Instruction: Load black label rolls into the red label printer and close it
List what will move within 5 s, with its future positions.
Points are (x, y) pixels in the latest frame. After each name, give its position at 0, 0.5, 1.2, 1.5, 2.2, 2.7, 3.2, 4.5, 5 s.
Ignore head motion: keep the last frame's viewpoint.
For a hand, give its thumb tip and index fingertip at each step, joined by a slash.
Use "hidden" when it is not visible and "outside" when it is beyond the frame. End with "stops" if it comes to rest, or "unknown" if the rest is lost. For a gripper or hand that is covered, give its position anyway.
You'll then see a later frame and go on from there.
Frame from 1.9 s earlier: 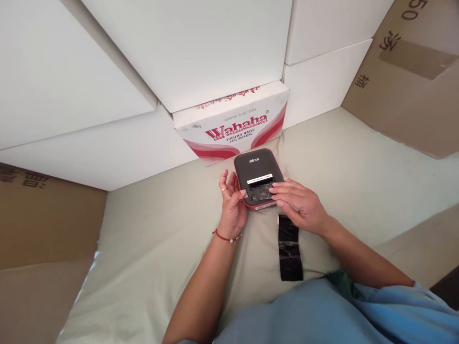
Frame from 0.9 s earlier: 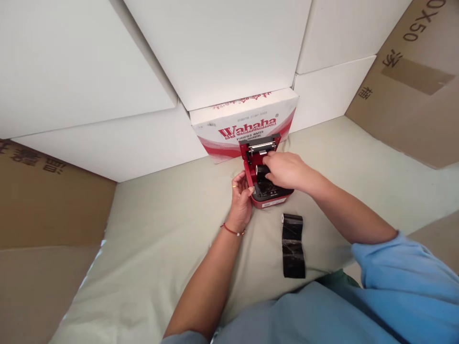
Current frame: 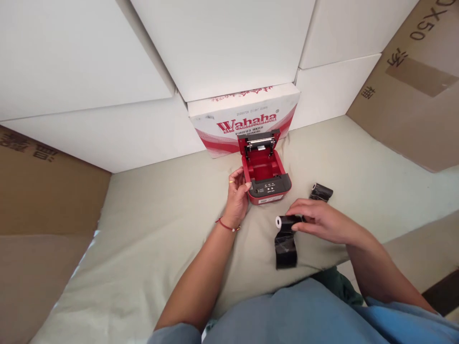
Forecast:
black label roll: (288, 226) (262, 170) (255, 173) (261, 174) (261, 174) hidden hidden (288, 213) (287, 231)
left hand: (249, 182)/(242, 172) (250, 182)/(241, 172) (249, 181)/(242, 172) (255, 184)/(240, 171) (258, 184)/(234, 167) (259, 188)/(254, 175) (252, 182)/(232, 163) (250, 183)/(242, 170) (250, 183)/(243, 171)
right hand: (291, 224)/(283, 219) (266, 165)/(264, 161) (270, 188)/(262, 188) (279, 198)/(269, 196) (279, 138)/(267, 149) (278, 176)/(271, 171) (279, 205)/(268, 197) (288, 217)/(284, 218) (318, 190)/(316, 185)

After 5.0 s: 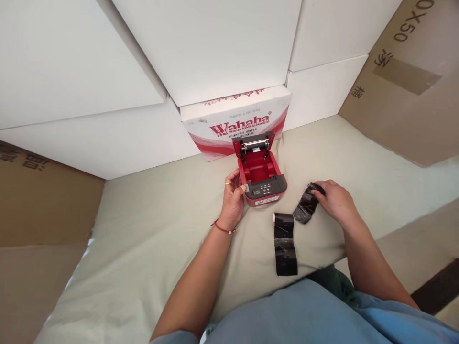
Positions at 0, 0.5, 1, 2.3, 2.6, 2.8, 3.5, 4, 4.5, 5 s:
black label roll: (313, 194) (291, 180) (256, 170) (258, 172) (258, 172) (258, 172) (258, 172) (258, 172) (255, 172) (313, 191)
left hand: (245, 184)/(238, 172) (245, 184)/(238, 173) (246, 185)/(238, 172) (260, 190)/(236, 169) (259, 191)/(239, 166) (259, 193)/(250, 171) (245, 184)/(233, 169) (247, 185)/(230, 166) (247, 185)/(238, 172) (246, 185)/(238, 172)
right hand: (314, 188)/(312, 184) (291, 182)/(284, 171) (260, 167)/(253, 164) (270, 128)/(261, 135) (273, 170)/(265, 171) (270, 175)/(264, 172) (268, 185)/(263, 176) (275, 199)/(265, 197) (258, 169)/(257, 170) (313, 187)/(312, 189)

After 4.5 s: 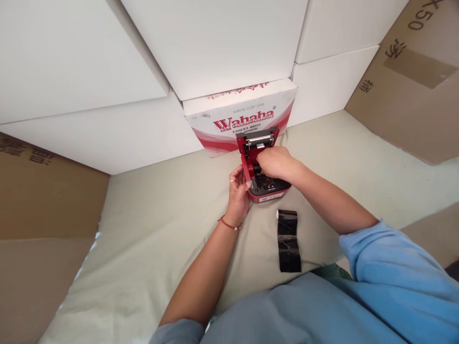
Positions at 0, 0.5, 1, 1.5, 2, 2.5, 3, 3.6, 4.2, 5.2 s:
black label roll: (259, 169) (318, 189) (313, 214) stops
black label roll: (288, 227) (288, 227) (288, 229) (262, 166) (261, 168) stops
left hand: (251, 182)/(242, 169) (250, 182)/(243, 169) (250, 182)/(242, 170) (250, 181)/(243, 169) (248, 180)/(242, 170) (267, 198)/(267, 188) (270, 200)/(270, 192) (269, 197)/(271, 191) (250, 184)/(247, 169) (251, 182)/(235, 167)
right hand: (262, 166)/(261, 167) (318, 185)/(317, 186) (291, 225)/(283, 221) (268, 163)/(266, 159) (263, 161)/(260, 158) (284, 129)/(279, 130) (264, 126)/(262, 133) (273, 170)/(266, 164) (271, 182)/(267, 166) (277, 194)/(271, 195)

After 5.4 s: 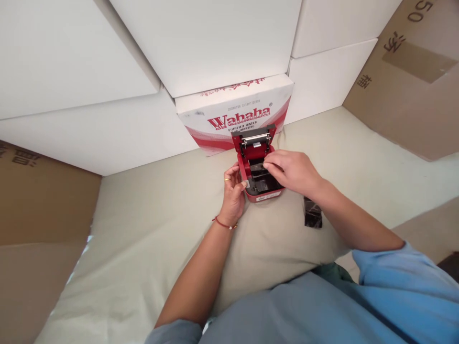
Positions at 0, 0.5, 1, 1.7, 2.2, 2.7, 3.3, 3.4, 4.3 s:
black label roll: (313, 210) (313, 210) (313, 210) (317, 197) (258, 167) (259, 172) (259, 167) hidden hidden
black label roll: (258, 169) (256, 165) (278, 219) (282, 228) stops
left hand: (247, 182)/(237, 170) (247, 182)/(237, 168) (246, 181)/(238, 168) (246, 181)/(238, 169) (246, 181)/(238, 170) (255, 192)/(257, 179) (266, 196)/(272, 188) (265, 195)/(272, 187) (241, 181)/(233, 161)
right hand: (266, 164)/(263, 168) (263, 165)/(259, 160) (279, 219)/(273, 210) (314, 193)/(309, 185) (261, 162)/(255, 159) (253, 156)/(249, 158) (263, 141)/(257, 146) (267, 155)/(260, 156) (271, 181)/(259, 167)

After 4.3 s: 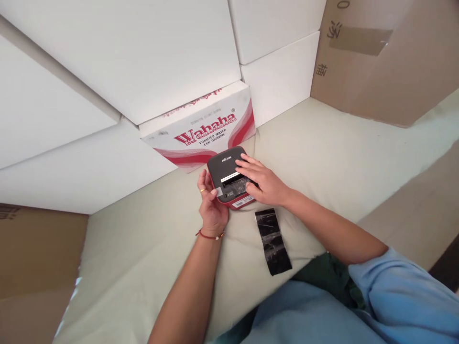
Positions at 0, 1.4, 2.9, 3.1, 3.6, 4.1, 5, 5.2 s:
black label roll: hidden (229, 177) (256, 159) stops
black label roll: (268, 227) (268, 227) (233, 175) (231, 176) (226, 171) stops
left hand: (216, 190)/(206, 173) (220, 187)/(211, 171) (220, 190)/(213, 175) (221, 190)/(214, 175) (240, 207)/(235, 187) (236, 203)/(238, 193) (226, 199)/(222, 182) (207, 186)/(210, 171)
right hand: (247, 184)/(232, 173) (228, 171)/(228, 173) (236, 171)/(235, 172) (233, 167)/(232, 169) (220, 141)/(222, 150) (227, 137)/(225, 141) (238, 188)/(238, 170) (239, 189)/(239, 172)

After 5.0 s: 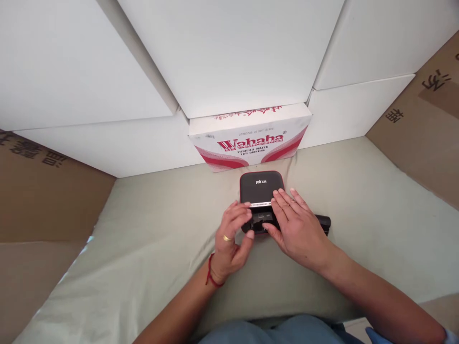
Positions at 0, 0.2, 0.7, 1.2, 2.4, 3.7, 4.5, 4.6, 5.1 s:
black label roll: (323, 224) (323, 224) (323, 224) (323, 224) (323, 224) (333, 264) (256, 196) (250, 198) (258, 195)
black label roll: (260, 201) (260, 201) (260, 201) (260, 201) (259, 194) (276, 265) stops
left hand: (249, 230)/(254, 216) (235, 208)/(243, 192) (246, 213)/(236, 183) (248, 214)/(233, 178) (248, 214)/(242, 181) stops
right hand: (264, 222)/(269, 199) (265, 223)/(269, 201) (272, 226)/(265, 212) (274, 246)/(258, 236) (266, 198)/(263, 189) (338, 263)/(320, 249) (262, 190)/(256, 180) (260, 196)/(252, 190) (268, 189)/(263, 184)

